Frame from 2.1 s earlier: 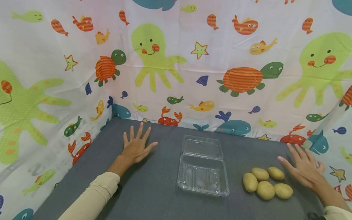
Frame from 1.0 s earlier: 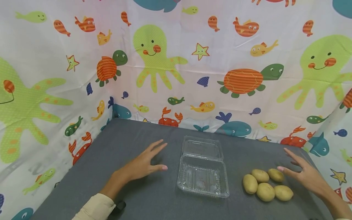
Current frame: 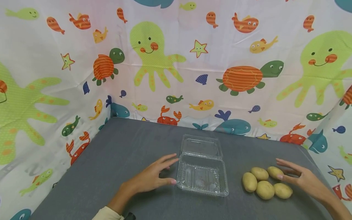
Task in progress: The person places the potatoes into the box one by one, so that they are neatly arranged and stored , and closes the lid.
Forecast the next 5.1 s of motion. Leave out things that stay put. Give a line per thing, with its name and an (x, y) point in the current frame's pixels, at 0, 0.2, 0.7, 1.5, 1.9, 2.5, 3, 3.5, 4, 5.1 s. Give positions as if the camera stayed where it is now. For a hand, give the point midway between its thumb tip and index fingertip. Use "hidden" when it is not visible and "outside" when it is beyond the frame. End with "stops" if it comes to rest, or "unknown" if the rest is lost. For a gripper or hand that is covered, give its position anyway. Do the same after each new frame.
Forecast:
small yellow potato: (276, 173) (276, 173) (276, 173) (275, 173) (277, 174) (278, 174) (278, 173) (278, 171) (275, 168) (260, 165)
right hand: (275, 165) (274, 168) (274, 170) (274, 169) (273, 170) (274, 170) (275, 169) (276, 166) (273, 165) (257, 162)

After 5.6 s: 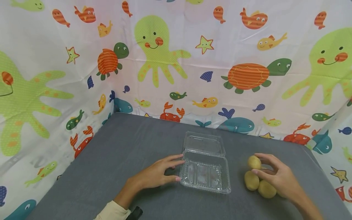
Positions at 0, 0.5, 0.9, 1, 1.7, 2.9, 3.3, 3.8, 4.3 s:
small yellow potato: (255, 163) (248, 162) (241, 162) (239, 162) (228, 165) (213, 164) (208, 165) (204, 165) (200, 164)
right hand: (253, 160) (246, 160) (240, 161) (238, 162) (228, 163) (212, 164) (208, 164) (204, 165) (199, 164)

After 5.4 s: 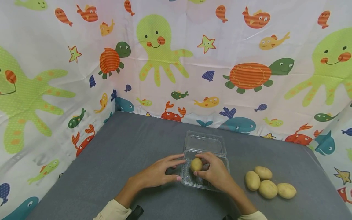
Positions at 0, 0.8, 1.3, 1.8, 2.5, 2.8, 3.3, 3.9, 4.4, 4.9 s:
right hand: (195, 164) (194, 165) (193, 165) (193, 165) (196, 164) (198, 163) (203, 159) (213, 158) (222, 157) (232, 158)

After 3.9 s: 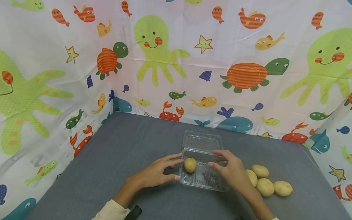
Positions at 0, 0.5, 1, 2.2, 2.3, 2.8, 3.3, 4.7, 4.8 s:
right hand: (211, 157) (220, 156) (229, 157) (246, 160) (246, 161) (251, 160) (255, 161) (259, 166) (260, 166)

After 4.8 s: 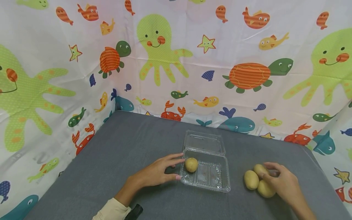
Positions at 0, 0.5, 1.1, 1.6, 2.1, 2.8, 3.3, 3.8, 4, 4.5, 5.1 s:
yellow potato: (262, 171) (262, 170) (262, 170) (262, 170) (262, 170) (262, 169) (263, 166) (261, 163) (259, 162) (254, 161) (248, 159)
right hand: (261, 167) (259, 166) (260, 167) (261, 167) (260, 166) (260, 166) (262, 162) (258, 162) (256, 161) (251, 159) (245, 157)

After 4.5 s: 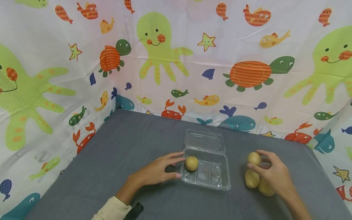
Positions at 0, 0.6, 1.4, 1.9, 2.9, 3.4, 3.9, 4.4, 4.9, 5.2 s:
yellow potato: (254, 159) (248, 157) (241, 157) (236, 156) (226, 159) (224, 159) (220, 160) (216, 161) (212, 163) (209, 163)
right hand: (251, 157) (246, 156) (239, 155) (234, 155) (226, 159) (223, 157) (218, 159) (214, 160) (210, 162) (207, 162)

